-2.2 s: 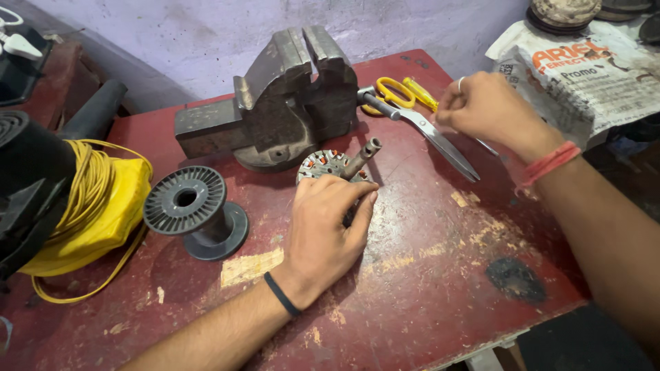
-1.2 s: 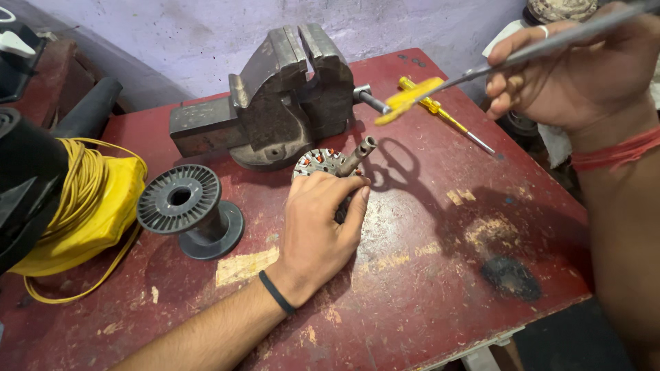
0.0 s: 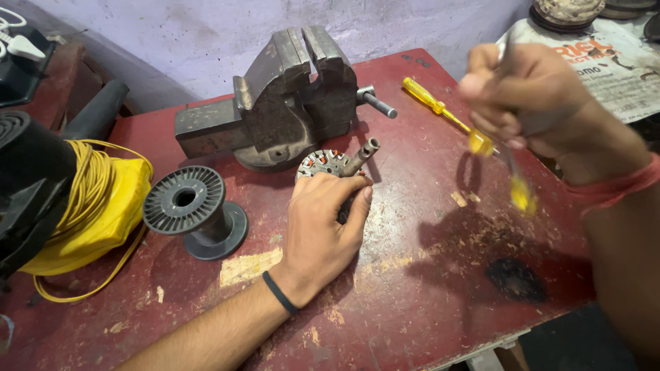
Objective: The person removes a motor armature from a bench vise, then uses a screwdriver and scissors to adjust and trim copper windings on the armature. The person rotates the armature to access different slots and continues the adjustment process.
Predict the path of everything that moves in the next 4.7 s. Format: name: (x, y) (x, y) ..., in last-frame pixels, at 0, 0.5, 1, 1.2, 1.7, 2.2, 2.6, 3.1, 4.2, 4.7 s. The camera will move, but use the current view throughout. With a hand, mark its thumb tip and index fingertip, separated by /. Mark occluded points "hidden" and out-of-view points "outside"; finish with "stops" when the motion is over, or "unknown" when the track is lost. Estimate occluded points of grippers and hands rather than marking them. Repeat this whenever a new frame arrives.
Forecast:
yellow-handled scissors: (503, 129) (456, 153) (454, 158) (467, 147) (475, 127) (452, 138) (450, 140) (476, 123) (459, 137) (489, 146)
right hand: (456, 101)/(488, 106) (383, 188)/(412, 170) (381, 189)/(400, 184) (403, 166)/(435, 167) (404, 191)/(425, 156) (393, 195)/(423, 170) (384, 201)/(407, 175) (425, 161)/(449, 151) (397, 180)/(431, 164) (401, 184)/(446, 167)

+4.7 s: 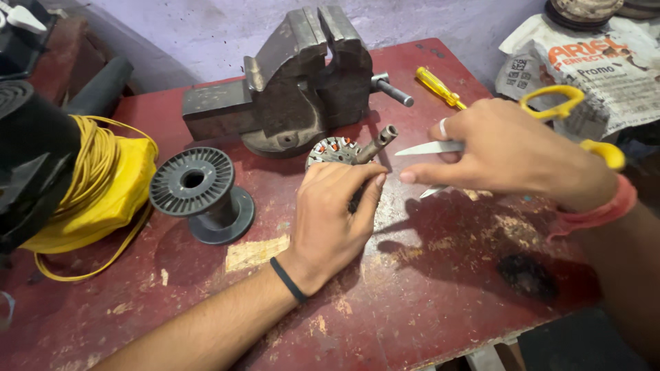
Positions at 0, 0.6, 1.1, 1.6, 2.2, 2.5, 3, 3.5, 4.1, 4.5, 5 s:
yellow-handled scissors: (505, 141) (479, 146) (503, 60) (466, 93) (477, 91) (528, 68) (456, 99) (466, 95) (503, 109) (464, 148) (503, 95)
left hand: (382, 181)/(379, 174) (377, 183)/(379, 177) (379, 186)/(381, 184) (379, 194)/(380, 193) (373, 196)/(381, 190) (374, 189)/(378, 188) (376, 192)/(382, 188) (376, 190)/(383, 191) (377, 177)/(377, 171) (379, 185)/(379, 176) (376, 181)/(377, 176)
right hand: (411, 177)/(458, 161) (418, 155)/(458, 167) (417, 171)/(462, 119) (391, 192)/(425, 149) (410, 192)/(455, 150) (453, 156)/(496, 115) (389, 194)/(420, 146) (399, 187)/(432, 147) (428, 154)/(458, 131) (389, 179)/(428, 170) (444, 97)/(476, 127)

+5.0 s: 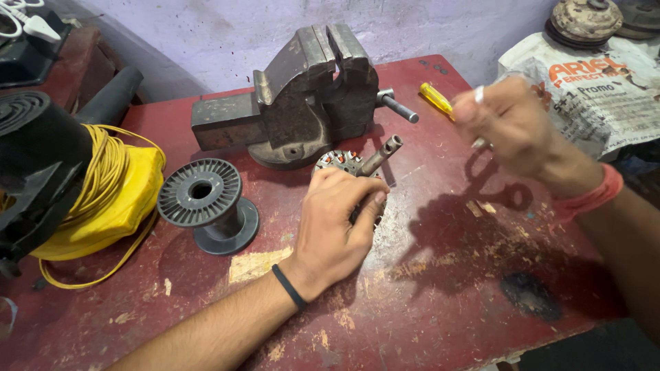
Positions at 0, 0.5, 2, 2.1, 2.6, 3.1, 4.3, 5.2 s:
yellow-handled scissors: (507, 113) (483, 108) (467, 163) (464, 166) (473, 167) (493, 128) (494, 108) (460, 119)
left hand: (381, 195)/(382, 190) (376, 199)/(376, 207) (384, 195)/(380, 190) (384, 200)/(380, 194) (381, 196)/(382, 186) (371, 187)/(372, 193) (370, 202)/(367, 208) (375, 207)/(372, 210)
right hand: (450, 113)/(480, 143) (395, 195)/(446, 152) (394, 204)/(437, 184) (390, 198)/(435, 185) (407, 170)/(443, 179) (414, 177)/(450, 146) (430, 202)/(474, 163) (386, 214)/(425, 176)

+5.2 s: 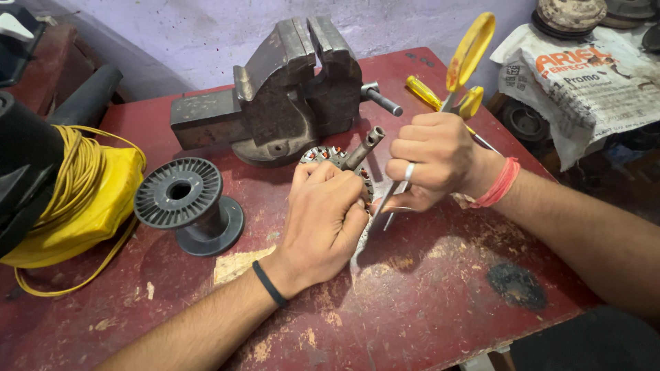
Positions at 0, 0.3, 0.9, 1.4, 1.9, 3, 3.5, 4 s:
yellow-handled scissors: (443, 113) (477, 101) (446, 145) (431, 165) (470, 123) (428, 140) (475, 110) (443, 155)
left hand: (360, 204)/(358, 207) (356, 200)/(354, 205) (370, 191)/(364, 188) (362, 189)/(365, 178) (359, 186)/(358, 182) (358, 193)/(359, 198) (360, 186)/(361, 191) (368, 189)/(362, 185)
right hand: (372, 211)/(410, 171) (407, 202)/(454, 162) (388, 193)/(418, 166) (374, 186)/(413, 184) (437, 110)/(452, 144) (372, 204)/(398, 169) (449, 129)/(464, 134) (385, 197)/(414, 176)

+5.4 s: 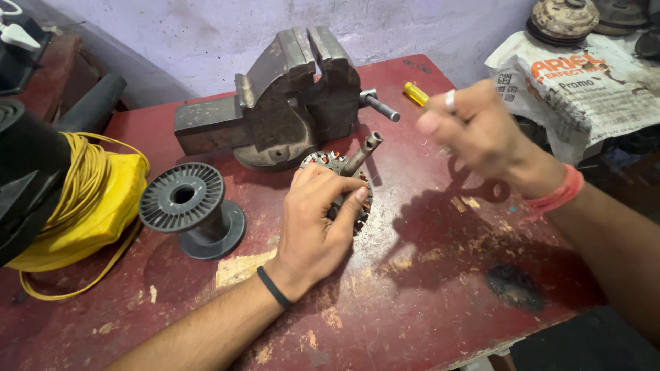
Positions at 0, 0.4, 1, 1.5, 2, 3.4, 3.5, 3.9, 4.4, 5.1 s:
yellow-handled scissors: (474, 129) (443, 153) (438, 156) (513, 110) (470, 131) (456, 145) stops
left hand: (364, 193)/(359, 192) (363, 187)/(359, 185) (356, 191)/(355, 192) (355, 179)/(352, 179) (350, 173)/(346, 175) (326, 166)/(322, 172) (330, 166)/(324, 171) (340, 168)/(335, 164) (343, 167)/(338, 159) (324, 175)/(332, 161)
right hand: (426, 121)/(450, 146) (387, 185)/(415, 169) (385, 185)/(418, 174) (516, 25)/(480, 69) (407, 104)/(427, 94) (407, 118)/(412, 119) (396, 142)/(396, 129) (370, 169)/(352, 143) (365, 174)/(350, 153) (372, 164)/(376, 152)

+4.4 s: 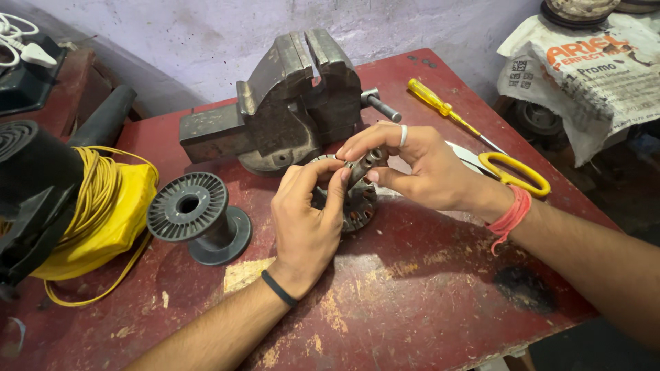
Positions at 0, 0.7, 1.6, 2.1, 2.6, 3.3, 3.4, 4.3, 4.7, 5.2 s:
left hand: (346, 171)/(341, 163) (327, 180)/(335, 166) (356, 203)/(353, 184) (342, 175)/(335, 177) (341, 170)/(336, 167) (307, 175)/(317, 167) (310, 180)/(319, 166) (328, 194)/(329, 188) (350, 197)/(335, 180) (353, 192)/(334, 191)
right hand: (369, 178)/(352, 158) (376, 166)/(379, 154) (369, 204)/(370, 195) (371, 192)/(371, 176) (363, 204)/(344, 177) (349, 205)/(343, 171) (350, 200)/(347, 173) (370, 199)/(366, 187) (360, 197)/(362, 188) (372, 170)/(377, 162)

